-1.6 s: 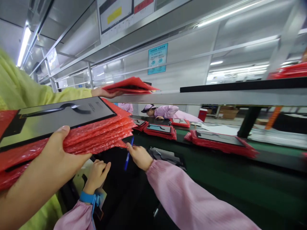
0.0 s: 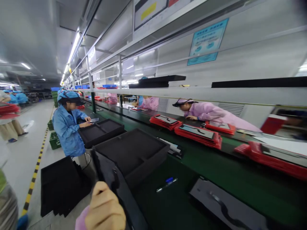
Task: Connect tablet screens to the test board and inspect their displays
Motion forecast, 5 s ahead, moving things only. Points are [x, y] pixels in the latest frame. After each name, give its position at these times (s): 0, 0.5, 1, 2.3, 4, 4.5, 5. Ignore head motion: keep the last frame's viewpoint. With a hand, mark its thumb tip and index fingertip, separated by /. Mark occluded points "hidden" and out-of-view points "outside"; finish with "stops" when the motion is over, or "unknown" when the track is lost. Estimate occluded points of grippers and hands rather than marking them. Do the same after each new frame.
tablet screen with black ribbon cable: hidden [152, 190] [169, 214] outside [204, 226] outside outside

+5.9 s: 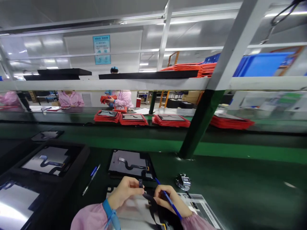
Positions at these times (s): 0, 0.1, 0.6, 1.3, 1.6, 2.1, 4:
blue ballpoint pen: [168, 198] [168, 197] [168, 197] [167, 197] [167, 199] [166, 198] [202, 210]
tablet screen with black ribbon cable: [137, 211] [136, 211] [138, 216] [140, 217] [140, 216] [139, 215] [133, 198]
orange test board ribbon cable: [150, 200] [150, 199] [153, 198] [153, 199] [152, 198] [152, 198] [168, 196]
left hand: [144, 190]/[141, 187] [145, 188]/[144, 190] [148, 199]/[146, 205] [148, 201]/[145, 207] [148, 199]/[147, 207] [149, 199]/[149, 208] [113, 207]/[118, 198]
right hand: [152, 200]/[158, 200] [152, 197]/[157, 198] [153, 196]/[160, 195] [152, 196]/[161, 196] [151, 195]/[161, 196] [151, 195]/[161, 196] [190, 199]/[188, 195]

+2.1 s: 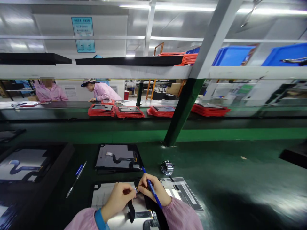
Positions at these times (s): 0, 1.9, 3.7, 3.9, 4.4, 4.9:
blue ballpoint pen: [152, 188] [182, 192] [148, 169] [148, 169] [152, 178] [154, 173]
tablet screen with black ribbon cable: [127, 210] [120, 194] [123, 164] [124, 164] [123, 169] [123, 177]
orange test board ribbon cable: [139, 190] [154, 184] hidden hidden hidden hidden
left hand: [136, 191]/[136, 200] [98, 208]/[104, 197] [108, 169]/[99, 157] [108, 169]/[100, 158] [100, 160]/[97, 150] [94, 161]/[95, 163]
right hand: [138, 187]/[148, 187] [172, 184]/[170, 180] [139, 167]/[149, 151] [138, 167]/[149, 151] [143, 166]/[151, 151] [144, 166]/[152, 170]

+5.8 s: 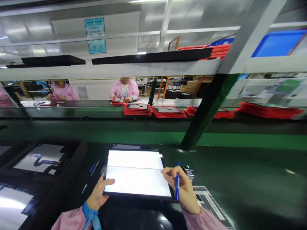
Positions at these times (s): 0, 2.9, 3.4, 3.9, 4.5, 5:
blue ballpoint pen: [177, 183] hidden hidden [145, 182] [185, 191] [208, 201]

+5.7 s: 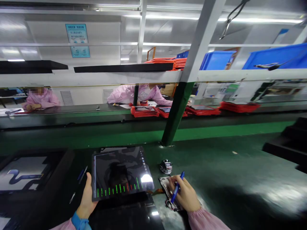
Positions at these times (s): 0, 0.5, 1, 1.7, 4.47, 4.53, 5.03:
blue ballpoint pen: [177, 188] [172, 213] [184, 226] [173, 214] [172, 185] [174, 188] [181, 186]
tablet screen with black ribbon cable: [121, 171] [126, 224] [126, 222] [132, 223] [108, 138] stops
tablet screen with black ribbon cable: [126, 214] [126, 214] [126, 214] [126, 214] [130, 203] [131, 206] [128, 191]
orange test board ribbon cable: [157, 192] [157, 192] [157, 192] [157, 192] [157, 186] [157, 187] [162, 186]
left hand: [92, 172]/[102, 170] [98, 228]/[101, 223] [97, 225]/[109, 220] [119, 208]/[122, 194] [127, 224]/[122, 187] outside/[122, 190] [112, 199]/[119, 190]
right hand: [168, 180]/[170, 183] [165, 223]/[159, 219] [167, 207]/[159, 207] [157, 199]/[166, 216] [157, 179]/[162, 183] [157, 179]/[162, 183] [169, 183]/[171, 181]

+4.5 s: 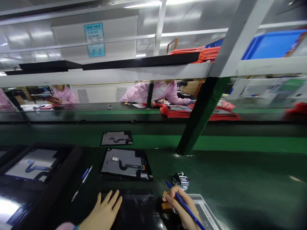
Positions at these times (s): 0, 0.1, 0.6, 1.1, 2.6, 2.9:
blue ballpoint pen: [185, 206] [188, 209] [198, 211] [189, 213] [167, 215] [166, 215]
tablet screen with black ribbon cable: [134, 211] [134, 215] [127, 206] hidden [130, 222] [129, 222]
orange test board ribbon cable: [166, 202] [166, 203] [171, 204] [165, 206] [152, 204] [150, 205]
left hand: outside/[125, 194] outside/[124, 196] [111, 209]/[119, 199] unknown
right hand: [166, 195]/[172, 200] [166, 194]/[173, 199] [181, 203]/[184, 201] [166, 201]/[173, 202] [152, 203]/[157, 207] [150, 203]/[157, 207]

